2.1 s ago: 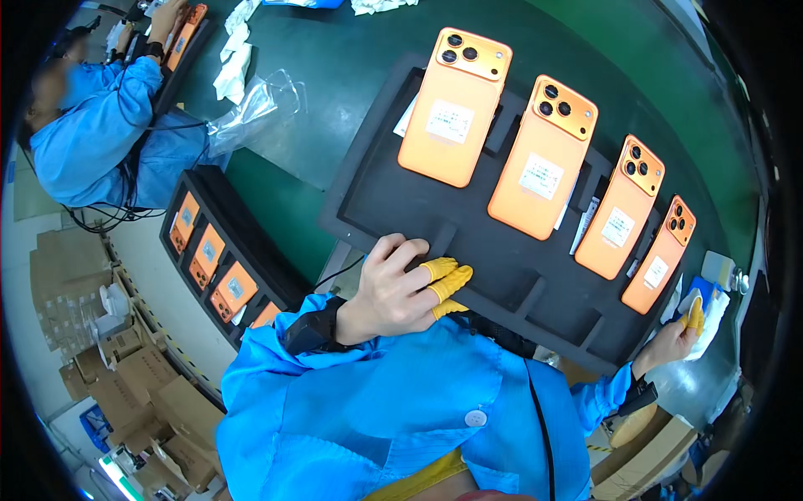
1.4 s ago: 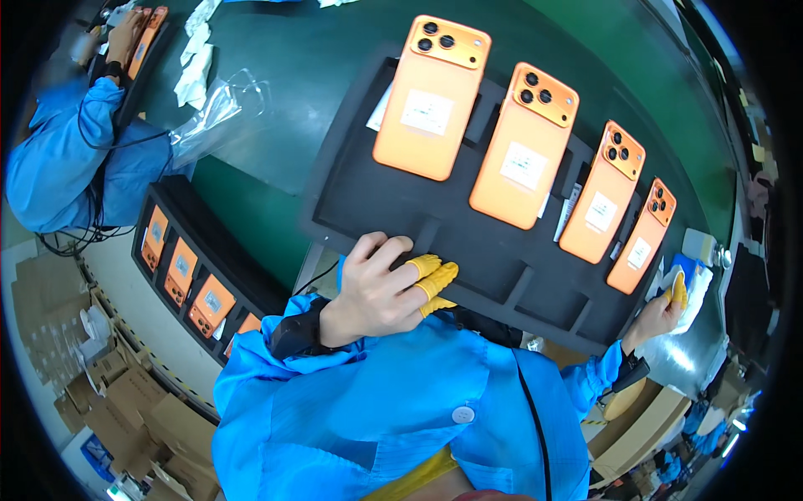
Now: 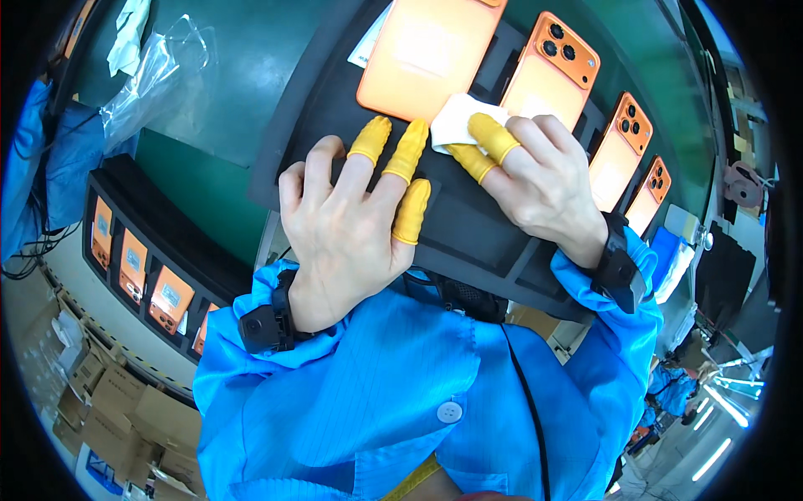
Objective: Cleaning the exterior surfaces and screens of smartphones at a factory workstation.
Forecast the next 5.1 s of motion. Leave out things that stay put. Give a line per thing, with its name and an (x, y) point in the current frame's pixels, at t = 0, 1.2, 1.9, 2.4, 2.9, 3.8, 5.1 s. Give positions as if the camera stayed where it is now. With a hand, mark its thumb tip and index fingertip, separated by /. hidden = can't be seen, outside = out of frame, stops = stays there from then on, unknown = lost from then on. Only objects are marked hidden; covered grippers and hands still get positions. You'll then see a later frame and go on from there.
black foam tray of orange phones: (483, 157) (583, 205) (649, 249) (660, 252) (705, 115) hidden hidden
black foam tray of orange phones: (153, 278) (153, 278) (153, 278) (153, 278) (153, 278) (153, 278) (165, 302)
white cleaning cloth: (462, 121) (618, 202) (638, 266) (633, 263) (624, 270) (627, 255) (599, 212)
orange smartphone: (102, 232) (102, 232) (102, 232) (102, 232) (102, 232) (102, 232) (132, 216)
orange smartphone: (133, 266) (133, 266) (133, 266) (133, 266) (133, 266) (133, 266) (160, 269)
left hand: (411, 188)/(389, 162) (454, 252)/(467, 228) (457, 293)/(476, 266) (450, 275)/(467, 245) (562, 66)/(582, 45) (140, 301)/(135, 300) (214, 267)/(187, 260)
right hand: (486, 173)/(477, 156) (605, 236)/(612, 215) (621, 288)/(639, 268) (619, 281)/(636, 268) (607, 290)/(626, 273) (631, 262)/(636, 250) (598, 244)/(605, 214)

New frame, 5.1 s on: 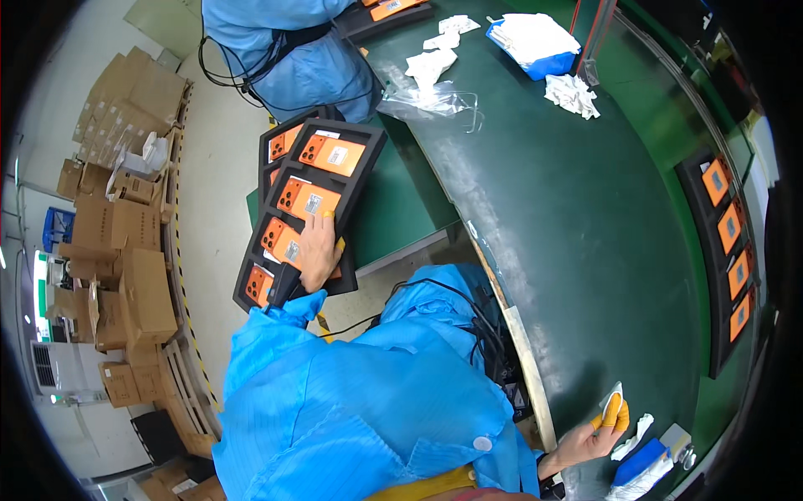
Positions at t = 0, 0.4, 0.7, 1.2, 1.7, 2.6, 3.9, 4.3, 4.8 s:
black foam tray of orange phones: (302, 215) (313, 203) (311, 203) (308, 211) (270, 202) (593, 302) (597, 297) stops
white cleaning cloth: (614, 397) (615, 387) (617, 380) (612, 379) (610, 379) (591, 429) (654, 385) (660, 385) (627, 362)
orange smartphone: (331, 154) (372, 165) (370, 164) (369, 176) (332, 182) (598, 387) (606, 390) stops
orange smartphone: (309, 200) (325, 195) (323, 195) (318, 202) (268, 201) (587, 307) (615, 320) stops
left hand: (336, 240)/(329, 217) (335, 252)/(334, 233) (360, 223)/(385, 230) (333, 216)/(337, 211) (284, 233)/(286, 221) (547, 348)/(555, 356) (652, 370)/(654, 370) (659, 348)/(652, 358) (642, 351)/(641, 353)
right hand: (598, 424)/(618, 398) (604, 413)/(620, 387) (607, 404)/(621, 380) (600, 408)/(616, 380) (598, 408)/(613, 378) (571, 445)/(594, 433) (659, 398)/(666, 379) (645, 388)/(660, 383) (636, 372)/(645, 352)

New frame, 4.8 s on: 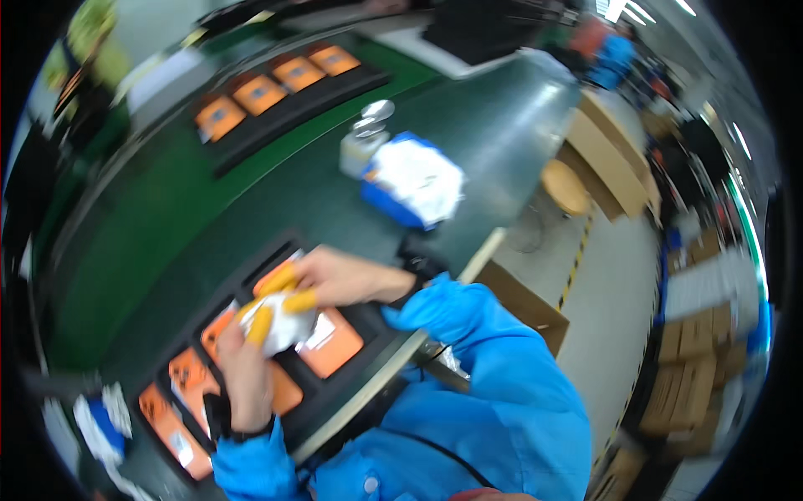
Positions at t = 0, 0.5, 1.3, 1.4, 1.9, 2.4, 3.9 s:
white cleaning cloth: (282, 321) (302, 311) (410, 110) (405, 114) (383, 112) (319, 326) (271, 230)
orange smartphone: (320, 332) (320, 332) (312, 310) (308, 310) (285, 287) (298, 289) (290, 291)
left hand: (263, 313)/(271, 298) (279, 315)/(280, 310) (324, 341)/(281, 318) (320, 344)/(280, 321) (305, 333)/(290, 329) (321, 354)/(313, 359) (290, 302)/(280, 300)
right hand: (287, 305)/(268, 294) (312, 290)/(301, 289) (424, 124)/(414, 110) (422, 125)/(409, 111) (398, 131)/(382, 122) (357, 337)/(326, 336) (293, 242)/(266, 235)

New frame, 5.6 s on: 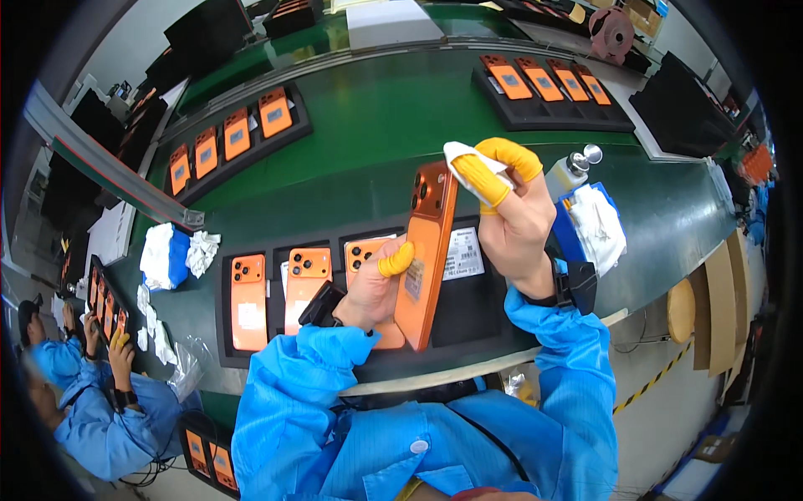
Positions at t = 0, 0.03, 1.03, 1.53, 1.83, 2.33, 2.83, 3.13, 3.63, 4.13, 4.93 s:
white cleaning cloth: (467, 163) (465, 164) (434, 179) (397, 221) (427, 180) (409, 199) (395, 223) (426, 185) (477, 137) (476, 140) (418, 184)
orange smartphone: (425, 254) (426, 256) (413, 242) (378, 205) (385, 204) (384, 201) (387, 198) (382, 205) (392, 228) (437, 239) (428, 279)
orange smartphone: (371, 286) (371, 286) (371, 286) (371, 286) (371, 286) (371, 286) (371, 286) (371, 286) (371, 286) (371, 286) (358, 325)
left hand: (396, 237)/(423, 241) (397, 239)/(426, 242) (385, 228)/(415, 232) (361, 212)/(387, 201) (363, 210)/(389, 195) (361, 214)/(388, 199) (361, 215)/(391, 203) (361, 212)/(387, 199) (401, 236)/(397, 225) (464, 277)/(442, 277) (381, 362)/(339, 345)
right hand: (487, 193)/(463, 162) (485, 194)/(462, 163) (454, 208)/(432, 187) (419, 247)/(392, 229) (437, 213)/(419, 187) (421, 238)/(404, 208) (413, 256)/(396, 230) (437, 230)/(421, 196) (494, 169)/(471, 141) (501, 176)/(472, 143) (443, 195)/(423, 184)

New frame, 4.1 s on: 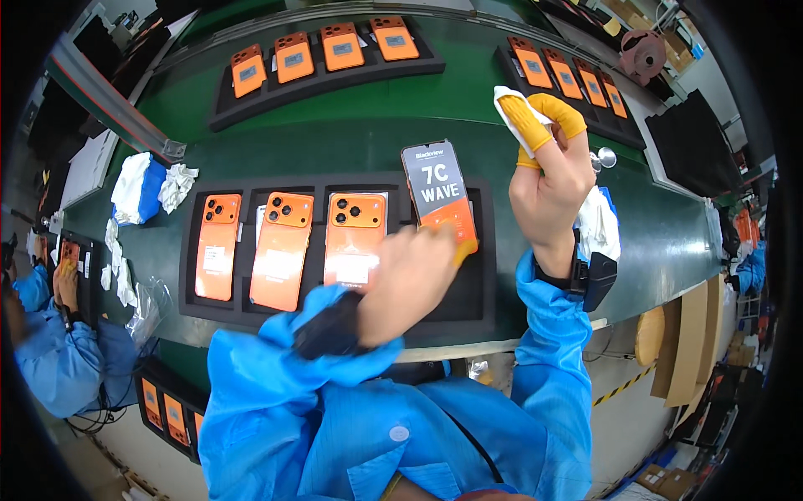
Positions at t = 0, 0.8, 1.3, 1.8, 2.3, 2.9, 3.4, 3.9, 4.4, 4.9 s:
white cleaning cloth: (508, 104) (425, 141) (408, 189) (398, 209) (360, 302) (376, 185) (370, 170) (341, 180) (386, 150) (378, 137)
orange smartphone: (440, 200) (423, 238) stops
orange smartphone: (354, 250) (352, 277) (356, 274) (363, 232) (386, 228) (366, 236) (363, 203) (349, 160) (335, 199) (354, 238)
left hand: (457, 248)/(434, 243) (353, 325)/(310, 299) (342, 312)/(326, 292) (366, 291)/(341, 267) (363, 307)/(352, 303) (359, 299)/(341, 295) (350, 219)/(346, 204) (316, 201)/(316, 168) (322, 208)/(313, 182) (331, 207)/(366, 210)
right hand: (524, 148)/(505, 105) (450, 158)/(432, 141) (438, 195)/(415, 185) (426, 227)/(395, 209) (387, 315)/(362, 305) (392, 224)/(373, 209) (383, 208)/(365, 174) (366, 220)/(342, 186) (414, 179)/(377, 145) (410, 176)/(373, 139)

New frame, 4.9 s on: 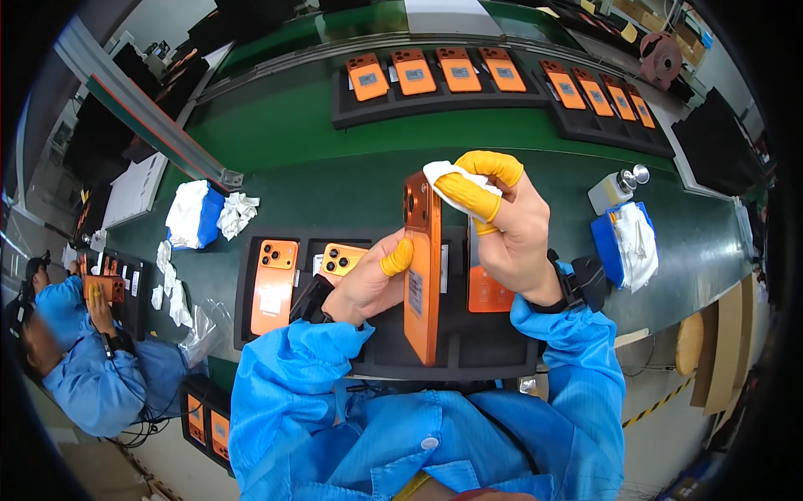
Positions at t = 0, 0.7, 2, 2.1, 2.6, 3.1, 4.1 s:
white cleaning cloth: (445, 177) (441, 178) (401, 247) (395, 259) (436, 175) (411, 219) (442, 173)
orange smartphone: (422, 267) (410, 271) (393, 221) (380, 218) (401, 205) (408, 195) (401, 206)
left hand: (403, 240)/(431, 241) (389, 237)/(425, 231) (374, 207)/(409, 207) (356, 205)/(394, 205) (370, 207)/(399, 203) stops
right hand: (472, 210)/(444, 180) (463, 220)/(433, 195) (435, 254)/(406, 236) (423, 286)/(392, 267) (449, 219)/(429, 185) (432, 253)/(411, 227) (461, 211)/(439, 181)

